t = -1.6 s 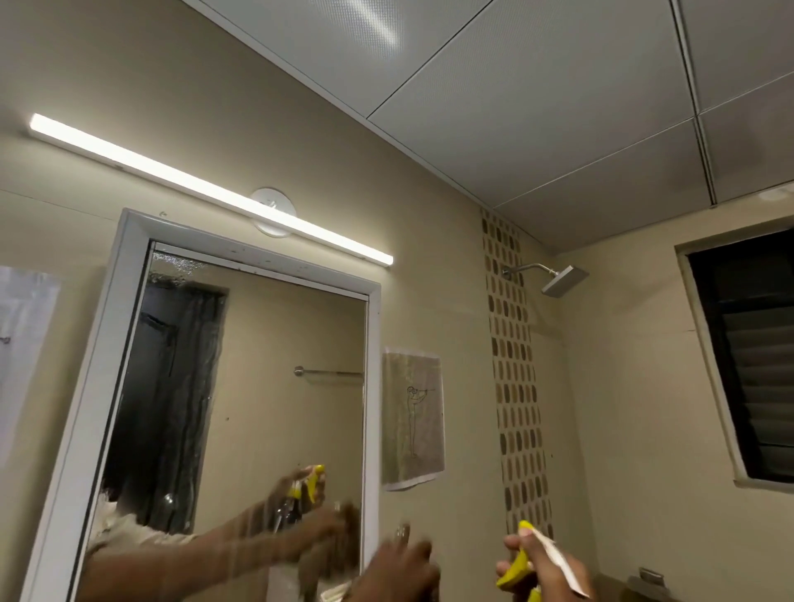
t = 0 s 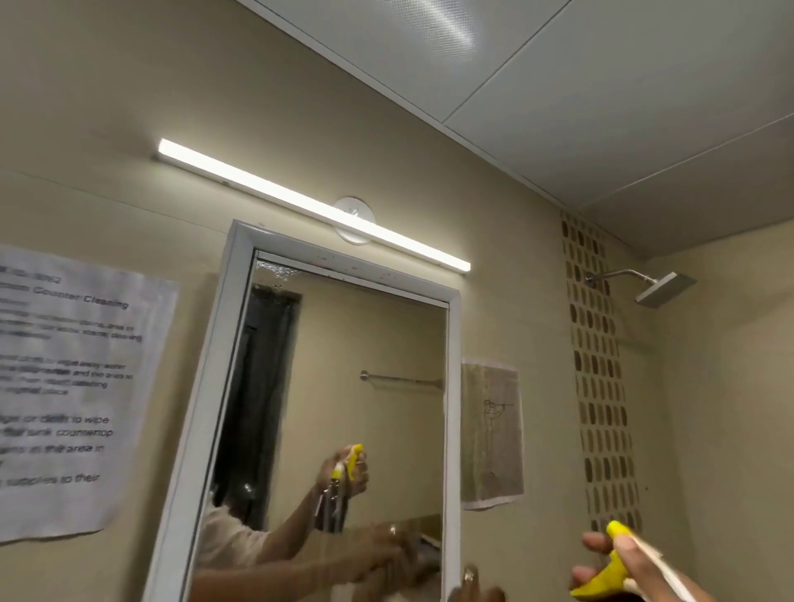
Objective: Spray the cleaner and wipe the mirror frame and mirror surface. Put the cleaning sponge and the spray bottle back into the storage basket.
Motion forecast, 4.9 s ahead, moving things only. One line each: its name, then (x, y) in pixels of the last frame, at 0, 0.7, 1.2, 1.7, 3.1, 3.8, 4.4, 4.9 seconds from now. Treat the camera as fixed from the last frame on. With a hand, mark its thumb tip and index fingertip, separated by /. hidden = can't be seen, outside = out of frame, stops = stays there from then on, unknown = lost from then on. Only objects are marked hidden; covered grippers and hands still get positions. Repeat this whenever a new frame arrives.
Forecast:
black spray bottle with yellow and white trigger: (619, 573) (379, 377) (476, 393) (642, 411) outside hidden hidden hidden
beige cleaning cloth: hidden (314, 248) (393, 277) hidden (215, 519) hidden hidden hidden
left hand: outside/(527, 592) (301, 259)/(300, 236) (383, 284)/(387, 258) (476, 322)/(478, 302) (218, 529)/(221, 515) unknown
right hand: (589, 502)/(544, 541) (383, 277)/(366, 302) (495, 313)/(479, 329) (636, 299)/(612, 324) (334, 476)/(312, 501) unknown

